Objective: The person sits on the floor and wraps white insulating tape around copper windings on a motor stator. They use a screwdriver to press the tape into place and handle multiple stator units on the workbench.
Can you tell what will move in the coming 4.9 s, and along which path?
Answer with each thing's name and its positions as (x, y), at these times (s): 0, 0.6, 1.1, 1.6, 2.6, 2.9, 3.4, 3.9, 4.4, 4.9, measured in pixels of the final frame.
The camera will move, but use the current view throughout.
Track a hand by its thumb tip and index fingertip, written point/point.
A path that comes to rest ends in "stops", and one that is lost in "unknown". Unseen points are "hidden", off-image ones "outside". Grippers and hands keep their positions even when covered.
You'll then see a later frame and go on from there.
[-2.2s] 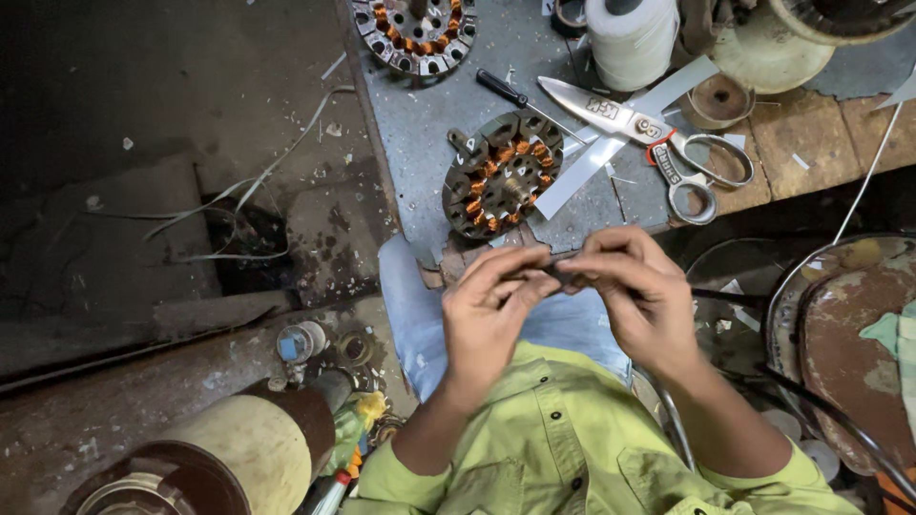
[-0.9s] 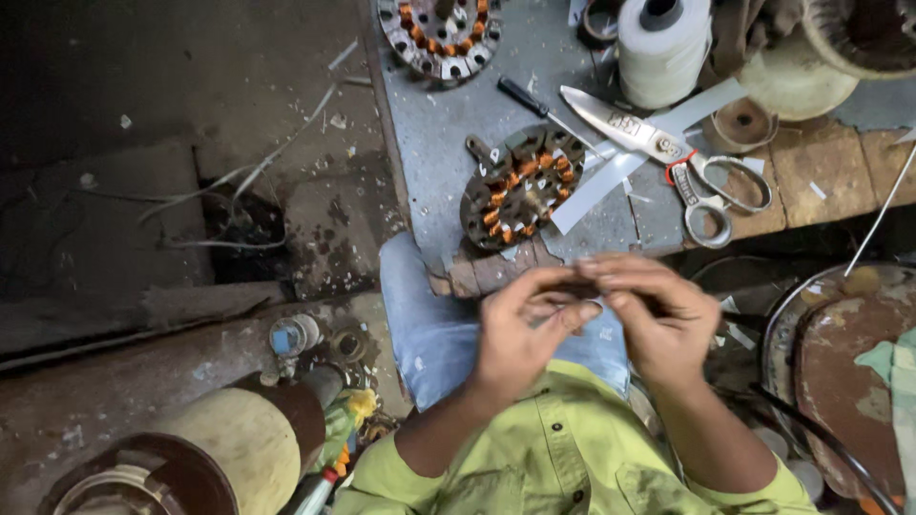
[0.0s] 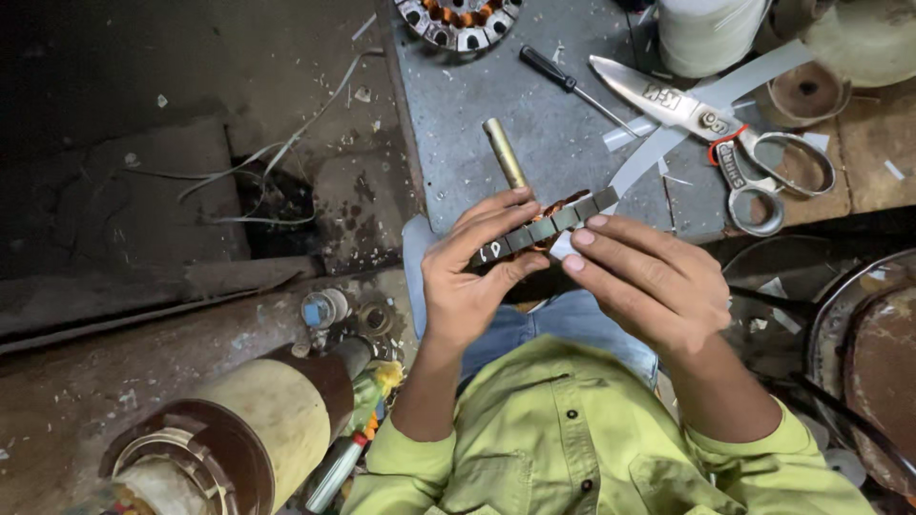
copper-wound stator with shaft: (544, 227) (550, 234) (550, 230) (552, 233) (541, 245) (541, 242) (525, 214) (522, 220) (509, 200) (526, 176)
left hand: (546, 262)/(529, 211) (550, 268)/(534, 220) (552, 258)/(537, 214) (554, 267)/(541, 222) (544, 305)/(545, 251) (549, 294)/(540, 242) (535, 235)/(505, 188) (531, 242)/(522, 201) (520, 224)/(507, 182) (569, 250)/(551, 212)
right hand: (580, 256)/(574, 250) (580, 266)/(575, 241) (560, 254)/(553, 240) (576, 256)/(570, 231) (587, 262)/(579, 237) (580, 259)/(579, 230) (564, 212)/(568, 214) (568, 220)/(564, 226) (565, 203)/(549, 199) (773, 245)/(752, 164)

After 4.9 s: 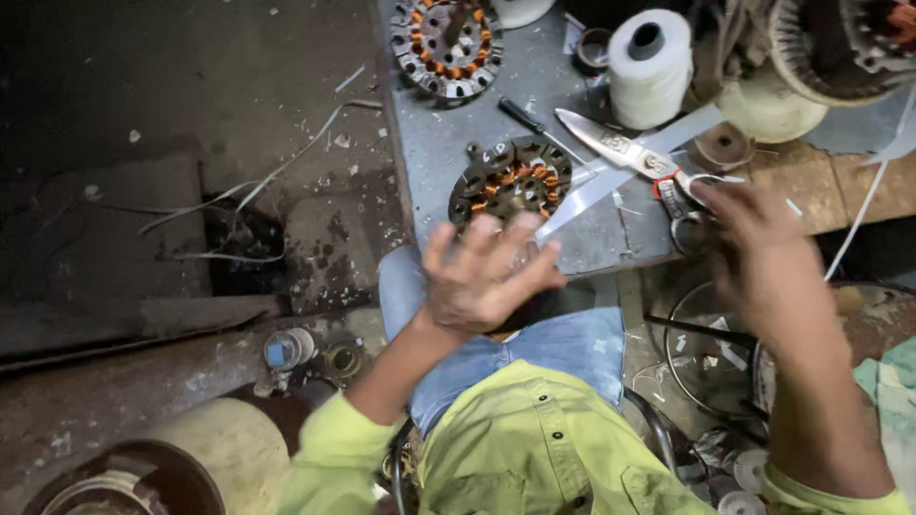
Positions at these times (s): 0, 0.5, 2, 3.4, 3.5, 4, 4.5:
copper-wound stator with shaft: (511, 187) (511, 187) (511, 187) (511, 187) (511, 187) (532, 227) (538, 234)
large metal scissors: (654, 166) (701, 199) (623, 359) (647, 156) stops
small white insulation piece: hidden hidden hidden (591, 262) (621, 246) (570, 243) (563, 250)
left hand: (544, 249)/(529, 212) (551, 291)/(544, 229) (538, 250)/(537, 226) (571, 273)/(547, 231) (550, 229)/(486, 174) (536, 256)/(524, 207) (541, 267)/(531, 218)
right hand: (714, 245)/(693, 174) (723, 266)/(750, 200) (602, 392)/(623, 326) (605, 273)/(603, 256) (625, 245)/(627, 232) (582, 255)/(583, 247) (579, 257)/(575, 244)

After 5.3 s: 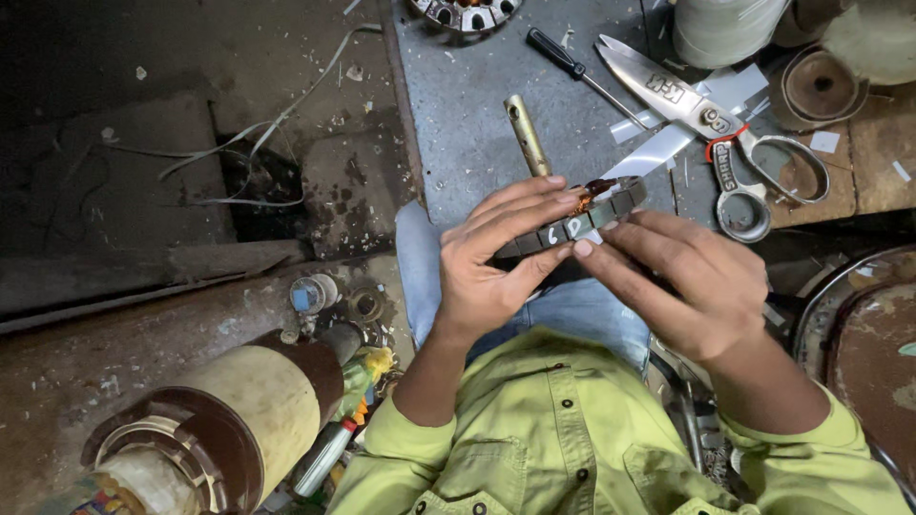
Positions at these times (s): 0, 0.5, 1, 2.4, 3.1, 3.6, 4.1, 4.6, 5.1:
copper-wound stator with shaft: (570, 222) (565, 221) (564, 223) (530, 243) (542, 226) (528, 230) (523, 232) (523, 221) (518, 196)
black-handled screwdriver: (577, 70) (577, 70) (577, 70) (577, 70) (603, 84) (620, 235) (638, 234) hidden hidden
left hand: (569, 244)/(566, 201) (564, 248)/(565, 203) (582, 272)/(569, 211) (577, 277)/(561, 218) (557, 246)/(542, 195) (553, 241)/(539, 196) (554, 243)/(540, 198) (559, 238)/(543, 193) (545, 236)/(550, 201)
right hand: (608, 264)/(583, 240) (592, 256)/(585, 238) (585, 257)/(622, 200) (607, 250)/(595, 205) (626, 123)/(631, 52) (662, 258)/(633, 223) (651, 252)/(591, 221) (629, 268)/(582, 224) (624, 272)/(607, 243)

